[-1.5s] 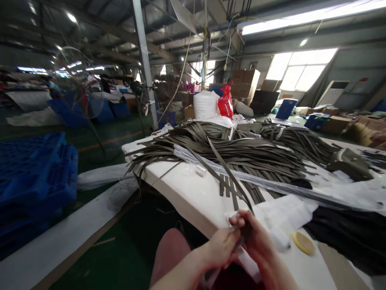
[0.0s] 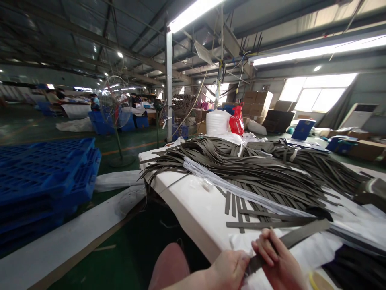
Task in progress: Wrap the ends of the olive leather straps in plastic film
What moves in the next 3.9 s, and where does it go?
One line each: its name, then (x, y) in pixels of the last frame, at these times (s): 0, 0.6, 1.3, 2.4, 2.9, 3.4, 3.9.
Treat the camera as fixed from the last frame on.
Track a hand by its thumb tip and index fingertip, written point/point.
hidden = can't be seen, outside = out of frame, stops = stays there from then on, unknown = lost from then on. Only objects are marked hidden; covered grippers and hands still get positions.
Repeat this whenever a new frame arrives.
olive leather strap: (283, 241) (264, 263) (266, 268) (289, 207) (326, 175) (324, 191) (310, 219)
clear plastic film sleeve: (245, 276) (241, 283) outside (241, 268) (264, 254) (278, 240) (296, 235)
left hand: (249, 255)/(250, 278) (250, 258)/(246, 283) (253, 261)/outside (284, 196)/(288, 226) (307, 176)/(319, 199) (335, 183)/(334, 206) outside
right hand: (275, 229)/(270, 234) (280, 229)/(275, 234) (288, 228)/(284, 235) (288, 177)/(268, 184) (356, 106)/(335, 127) outside outside

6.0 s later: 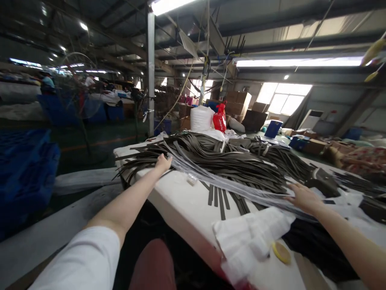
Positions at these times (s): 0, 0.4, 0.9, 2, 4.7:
olive leather strap: (223, 180) (237, 187) stops
clear plastic film sleeve: (223, 180) (237, 187) stops
left hand: (175, 163)/(169, 160) (209, 208)/(204, 199) (209, 211)/(206, 204) (209, 212)/(206, 205) (204, 170)/(207, 179)
right hand: (283, 194)/(285, 191) (278, 237)/(279, 237) (274, 253)/(276, 243) (250, 267)/(246, 267) outside

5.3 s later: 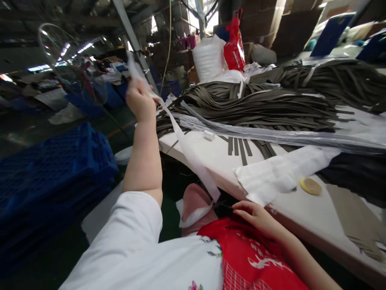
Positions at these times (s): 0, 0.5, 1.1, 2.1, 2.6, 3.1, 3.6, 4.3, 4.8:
clear plastic film sleeve: (186, 147) (163, 151) (240, 189) (245, 191) (248, 190) (244, 195) (250, 194) (251, 198) (251, 201)
left hand: (134, 81)/(142, 83) (170, 103)/(171, 107) (241, 191)/(242, 202) (239, 174)/(241, 184) (234, 177)/(245, 172) (241, 182)/(253, 179) (246, 178)/(250, 169) (258, 200)/(256, 202) (260, 201)/(254, 206)
right hand: (235, 211)/(232, 210) (228, 210)/(226, 210) (249, 190)/(246, 188) (268, 183)/(268, 188) (256, 192)/(258, 198) (248, 199)/(248, 200) (257, 193)/(256, 197) (258, 192)/(262, 197) (255, 193)/(263, 202)

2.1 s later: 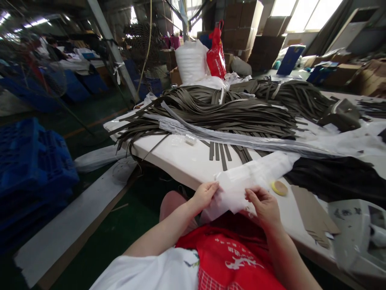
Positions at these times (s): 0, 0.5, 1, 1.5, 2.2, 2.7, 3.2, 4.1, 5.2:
clear plastic film sleeve: (226, 200) (228, 199) (224, 205) (230, 203) (231, 208) (231, 210) (234, 200) (232, 201) (206, 169)
left hand: (220, 182)/(222, 192) (214, 186)/(226, 180) (221, 192)/(233, 189) (226, 188)/(229, 177) (238, 210)/(236, 211) (239, 211)/(234, 215) (238, 208)/(233, 210) (237, 213)/(236, 211) (205, 172)/(206, 169)
right hand: (246, 191)/(246, 195) (235, 201)/(237, 207) (228, 209)/(228, 210) (236, 202)/(236, 205) (237, 201)/(241, 206) (234, 202)/(242, 210) (241, 195)/(238, 188) (232, 191)/(236, 194) (242, 126)/(244, 125)

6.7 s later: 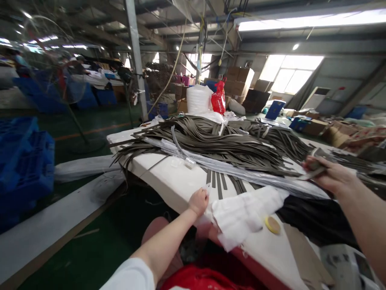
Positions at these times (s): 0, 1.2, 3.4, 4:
clear plastic film sleeve: (206, 197) (225, 240) (233, 246) (227, 259)
left hand: (208, 196)/(207, 197) (229, 256)/(230, 266) (238, 252)/(240, 261) (242, 239)/(242, 261)

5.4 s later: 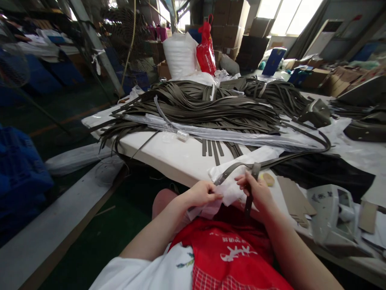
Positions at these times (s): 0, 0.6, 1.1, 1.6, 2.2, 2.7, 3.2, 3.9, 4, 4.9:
clear plastic film sleeve: (208, 208) (210, 213) (216, 212) (215, 205) (208, 215) (218, 193) (217, 192) (221, 195) (220, 194) (222, 205)
olive leather strap: (283, 159) (273, 170) (270, 163) (270, 163) (280, 163) (275, 162) (271, 159) (250, 165) (251, 166) (252, 169)
left hand: (226, 199)/(220, 203) (232, 211)/(222, 213) (237, 195)/(233, 206) (232, 194)/(229, 174) (230, 183)/(224, 196) (228, 181)/(224, 189) (225, 179)/(221, 189) (227, 177)/(226, 190) (226, 178)/(223, 192) (236, 178)/(233, 192)
right hand: (245, 171)/(240, 185) (283, 164)/(253, 177) (238, 179)/(223, 180) (244, 176)/(238, 175) (255, 162)/(251, 175) (261, 156)/(253, 171) (255, 155)/(250, 170) (232, 165)/(226, 175) unknown

